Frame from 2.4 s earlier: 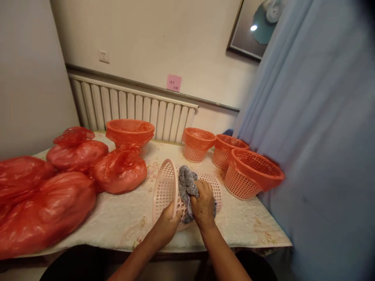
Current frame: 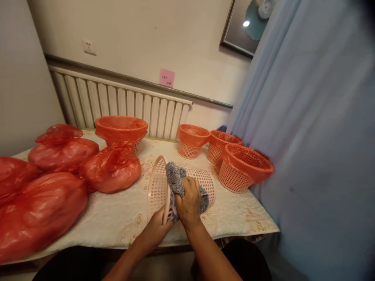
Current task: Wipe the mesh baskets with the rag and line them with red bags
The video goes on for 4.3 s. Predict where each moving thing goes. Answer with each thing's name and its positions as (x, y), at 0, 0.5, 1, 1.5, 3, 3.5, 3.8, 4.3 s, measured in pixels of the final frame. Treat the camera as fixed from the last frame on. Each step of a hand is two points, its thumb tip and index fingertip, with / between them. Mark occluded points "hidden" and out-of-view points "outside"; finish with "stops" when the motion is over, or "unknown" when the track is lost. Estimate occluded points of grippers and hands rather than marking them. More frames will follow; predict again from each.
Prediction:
grey rag: (180, 186) (214, 185) (178, 195) (188, 184) (190, 182) (206, 183) (208, 200) (179, 190)
left hand: (175, 216)/(180, 206) (176, 208)/(181, 201) (174, 216)/(180, 212) (176, 212)/(179, 203) (179, 224)/(184, 213) (177, 213)/(182, 204) (175, 213)/(181, 209) (172, 217)/(178, 211)
right hand: (182, 192)/(177, 181) (217, 187)/(216, 185) (180, 202)/(178, 189) (192, 187)/(188, 180) (195, 186)/(191, 180) (212, 188)/(210, 181) (211, 203)/(213, 196) (184, 195)/(182, 184)

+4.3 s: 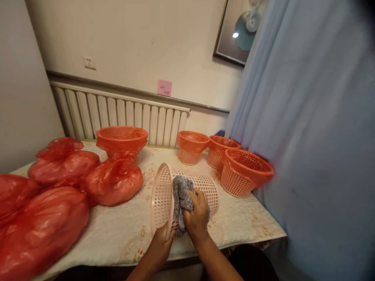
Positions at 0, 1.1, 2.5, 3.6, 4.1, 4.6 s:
pale pink unlined mesh basket: (183, 198) (168, 194) (167, 193) (167, 196) (165, 193) (166, 196)
grey rag: (184, 198) (201, 194) (204, 191) (205, 192) (173, 186) (180, 185)
left hand: (178, 227)/(183, 220) (170, 228)/(181, 208) (159, 232)/(167, 231) (164, 231)/(172, 231) (165, 223)/(172, 226) (171, 249)/(177, 218)
right hand: (189, 204)/(186, 192) (202, 195)/(203, 190) (205, 192)/(206, 190) (205, 191)/(207, 191) (178, 188)/(173, 179) (181, 187)/(180, 188)

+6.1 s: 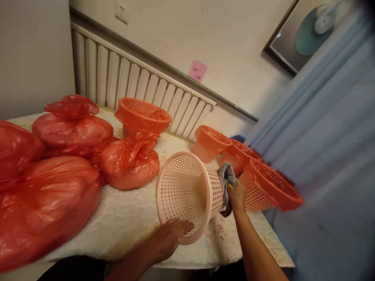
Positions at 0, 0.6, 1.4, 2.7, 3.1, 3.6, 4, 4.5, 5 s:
pale pink unlined mesh basket: (191, 195) (190, 207) (188, 198) (192, 201) (206, 206) (216, 207) (222, 202) (223, 209) (241, 223)
grey rag: (227, 184) (229, 209) (223, 186) (213, 188) (217, 198) (221, 203) (230, 196) (231, 213) (234, 208)
left hand: (179, 240)/(196, 229) (196, 260)/(209, 250) (195, 239)/(202, 240) (194, 263)/(202, 230) (228, 235)/(222, 214) (225, 240)/(220, 219) (231, 238)/(224, 218) (226, 256)/(227, 242) (259, 245)/(246, 219)
right hand: (228, 183)/(226, 182) (229, 212)/(228, 210) (227, 186)/(224, 184) (217, 192)/(213, 188) (223, 208)/(219, 203) (229, 210)/(226, 200) (233, 202)/(233, 194) (236, 217)/(235, 204) (241, 213)/(238, 205)

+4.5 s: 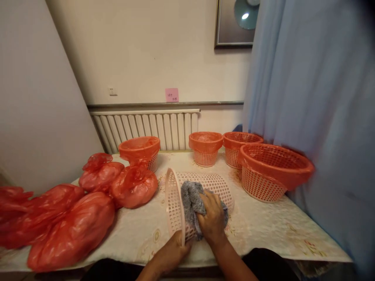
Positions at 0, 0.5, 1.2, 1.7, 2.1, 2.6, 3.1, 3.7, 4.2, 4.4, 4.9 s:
pale pink unlined mesh basket: (196, 203) (192, 209) (192, 198) (193, 206) (191, 201) (195, 204) (195, 198) (193, 201) (193, 202) (192, 204) (190, 200)
grey rag: (196, 205) (205, 200) (192, 208) (225, 189) (211, 195) (222, 189) (193, 205) (221, 189) (200, 202) (220, 190) (194, 207)
left hand: (196, 243)/(203, 232) (201, 223)/(204, 205) (193, 227)/(198, 218) (193, 251)/(197, 235) (195, 217)/(198, 203) (198, 246)/(203, 233) (201, 225)/(204, 216) (198, 216)/(201, 205) (198, 240)/(205, 233) (198, 250)/(203, 238) (199, 226)/(202, 214)
right hand: (202, 207)/(198, 195) (213, 203)/(209, 195) (199, 215)/(194, 201) (230, 193)/(228, 188) (216, 201)/(213, 191) (227, 194)/(225, 187) (200, 212)/(194, 200) (227, 195)/(225, 189) (209, 205)/(204, 193) (227, 195)/(224, 187) (201, 214)/(196, 201)

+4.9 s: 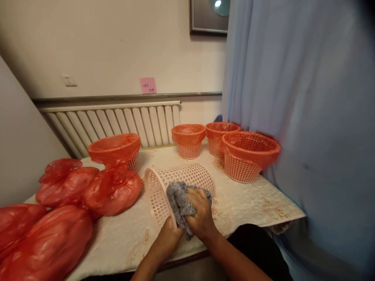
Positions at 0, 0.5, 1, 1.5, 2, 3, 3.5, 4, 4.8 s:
pale pink unlined mesh basket: (178, 197) (176, 200) (179, 200) (174, 204) (177, 203) (154, 215) hidden hidden (161, 206)
grey rag: (182, 203) (205, 183) (182, 204) (201, 185) (197, 187) (186, 215) (198, 183) (199, 188) (202, 231)
left hand: (188, 220)/(190, 207) (188, 234)/(191, 217) (190, 236)/(194, 227) (186, 215)/(187, 203) (173, 235)/(177, 229) (124, 215)/(126, 217) unknown
right hand: (190, 208)/(183, 196) (210, 186)/(208, 179) (190, 207)/(183, 196) (207, 191)/(202, 183) (205, 191)/(200, 183) (197, 217)/(188, 199) (198, 181)/(196, 182) (193, 193)/(190, 197) (199, 212)/(197, 214)

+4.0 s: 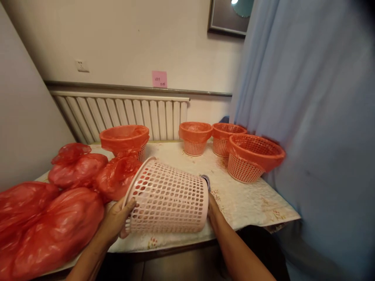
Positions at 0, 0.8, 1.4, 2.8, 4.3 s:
pale pink unlined mesh basket: hidden (174, 195) (176, 198) (177, 200) (193, 194)
grey rag: (206, 183) (207, 221) (202, 192) (203, 200) hidden
right hand: (200, 187)/(197, 191) (205, 205)/(203, 207) (208, 194)/(208, 184) (203, 209)/(206, 196) unknown

